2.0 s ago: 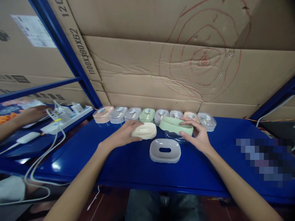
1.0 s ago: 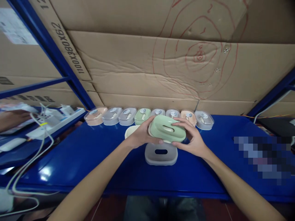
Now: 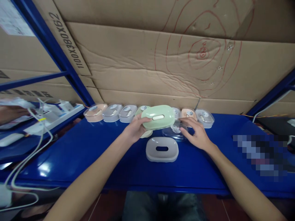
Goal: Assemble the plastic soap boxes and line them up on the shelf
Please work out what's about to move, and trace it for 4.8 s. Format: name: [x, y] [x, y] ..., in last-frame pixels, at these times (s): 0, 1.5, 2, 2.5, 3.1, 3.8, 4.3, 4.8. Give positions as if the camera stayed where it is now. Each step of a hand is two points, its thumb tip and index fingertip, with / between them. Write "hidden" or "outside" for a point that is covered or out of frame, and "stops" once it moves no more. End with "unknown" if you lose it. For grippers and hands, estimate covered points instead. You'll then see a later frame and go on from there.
green soap box shell: [158, 118] [166, 129] [167, 131] [166, 130] [167, 129] [168, 129] [123, 113] [88, 138]
clear lid with sticker: [176, 130] [169, 128] [169, 129] [168, 127] [168, 127] [169, 128] [123, 112] [88, 134]
left hand: [154, 119]/[153, 113] [157, 114]/[167, 120] [165, 124]/[165, 122] [165, 123]/[165, 122] [166, 126]/[164, 121] [166, 126]/[164, 119] [117, 111]/[114, 112] [83, 134]/[76, 142]
right hand: [180, 128]/[177, 120] [170, 142]/[173, 123] [171, 140]/[172, 121] [176, 129]/[173, 119] [175, 128]/[172, 121] [178, 130]/[176, 118] [180, 128]/[178, 121] [177, 138]/[176, 131]

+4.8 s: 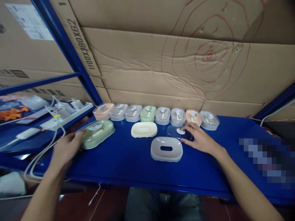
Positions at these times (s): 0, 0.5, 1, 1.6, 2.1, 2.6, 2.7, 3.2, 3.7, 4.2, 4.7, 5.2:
green soap box shell: [97, 134] [107, 131] [105, 133] stops
clear lid with sticker: [97, 131] [100, 130] [104, 130] stops
gray soap box shell: [166, 149] [166, 149] [169, 149] [174, 132] [171, 133] [168, 131] [163, 127] [158, 123] [167, 132] [171, 138] [170, 139] [157, 144]
cream soap box insert: [144, 130] [144, 130] [147, 130] [172, 132] [170, 134] [167, 130] [162, 126] [157, 122] [167, 132] hidden hidden hidden
clear lid with sticker: [179, 133] [179, 133] [179, 133] [179, 133] [179, 133] [179, 133] [179, 133] [176, 140] [180, 133] [172, 137] [172, 139] [158, 141]
left hand: [92, 131]/[86, 138] [127, 130]/[124, 120] [146, 139]/[145, 124] [169, 148]/[170, 124] [165, 134]/[167, 124] unknown
right hand: [181, 139]/[180, 132] [173, 160]/[168, 137] [172, 164]/[166, 140] [174, 145]/[177, 127] [174, 147]/[171, 132] [175, 145]/[174, 126] [178, 139]/[176, 123] [177, 150]/[173, 137] [176, 144]/[179, 124] [171, 150]/[170, 131] [176, 138]/[173, 132] [167, 147]/[174, 147]

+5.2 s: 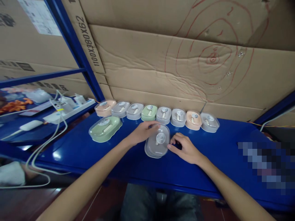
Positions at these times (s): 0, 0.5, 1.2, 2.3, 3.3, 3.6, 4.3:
green soap box shell: [106, 129] [106, 129] [96, 130] [83, 129] [88, 127] stops
clear lid with sticker: [105, 126] [105, 126] [96, 128] [83, 127] [88, 124] stops
gray soap box shell: [157, 142] [145, 139] [124, 132] [110, 128] [112, 129] stops
clear lid with sticker: [158, 139] [146, 136] [124, 129] [110, 125] stops
gray soap box shell: [210, 123] [210, 123] [210, 123] hidden [214, 127] [214, 118] [174, 140]
clear lid with sticker: [210, 121] [210, 121] [210, 121] hidden [215, 125] [216, 116] [174, 137]
left hand: [161, 126]/[163, 128] [149, 145]/[148, 128] [124, 136]/[121, 123] [116, 129]/[108, 119] [122, 127]/[113, 116] unknown

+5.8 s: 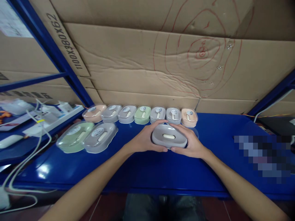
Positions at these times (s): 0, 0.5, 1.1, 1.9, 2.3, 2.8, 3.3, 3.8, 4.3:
gray soap box shell: [169, 137] [182, 118] [183, 117] [167, 134] [166, 133] [155, 122] [155, 123] [167, 135] [166, 136]
clear lid with sticker: [194, 133] [194, 133] [194, 133] [194, 133] [194, 133] [180, 135] [180, 140] [170, 133] [168, 134]
cream soap box insert: [169, 137] [165, 131] [165, 127] [167, 133] [166, 133] [155, 121] [155, 122] hidden hidden
left hand: [168, 153]/[169, 122] [166, 144]/[163, 118] [162, 130]/[161, 121] [159, 120]/[166, 125] [164, 132]/[163, 123] [153, 120]/[151, 117] [149, 114]/[151, 115] [157, 118]/[168, 125] [165, 126]/[167, 126]
right hand: [170, 150]/[168, 124] [191, 117]/[180, 117] [192, 115]/[181, 110] [167, 149]/[170, 121] [168, 147]/[169, 120] [175, 142]/[176, 131] [182, 147]/[174, 135] [167, 146]/[169, 124] [166, 146]/[166, 124]

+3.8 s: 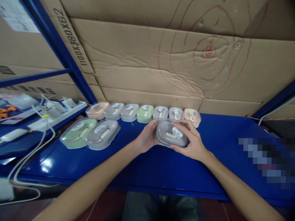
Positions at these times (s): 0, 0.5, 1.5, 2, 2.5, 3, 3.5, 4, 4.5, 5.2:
green soap box shell: [78, 134] [78, 134] [78, 134] [78, 134] [78, 134] [78, 134] [78, 134] [78, 134] [78, 134] [72, 137]
clear lid with sticker: [78, 130] [78, 130] [78, 130] [78, 130] [78, 130] [78, 130] [78, 130] [78, 130] [78, 130] [72, 133]
gray soap box shell: [170, 134] [169, 136] [170, 131] [170, 130] [165, 138] [147, 139] [128, 139] [123, 138] [122, 140] [120, 142]
clear lid with sticker: [173, 133] [172, 134] [170, 129] [171, 129] [167, 136] [148, 135] [129, 134] [124, 134] [122, 135] [120, 138]
left hand: [160, 117]/[170, 125] [168, 126]/[171, 125] [167, 128]/[166, 123] [167, 127]/[166, 121] [165, 136]/[163, 128] unknown
right hand: [170, 146]/[173, 123] [169, 146]/[170, 124] [180, 126]/[175, 125] [181, 126]/[175, 124] [176, 130]/[174, 127] [174, 133]/[172, 132] [174, 134]/[173, 133] stops

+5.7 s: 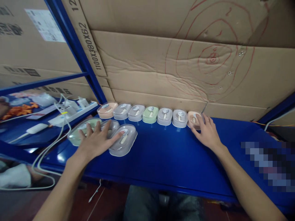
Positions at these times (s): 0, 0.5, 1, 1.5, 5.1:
peach soap box: [195, 120] [200, 122] [197, 115] [178, 128] [167, 125]
clear lid with sticker: [195, 117] [201, 120] [200, 114] [181, 127] [200, 126]
left hand: [122, 131]/[109, 121] [123, 129]/[109, 120] [150, 118]/[144, 103] [174, 118]/[175, 113] [159, 115]/[168, 115]
right hand: [192, 127]/[196, 116] [194, 127]/[203, 120] [195, 123]/[201, 110] [178, 136]/[184, 120] unknown

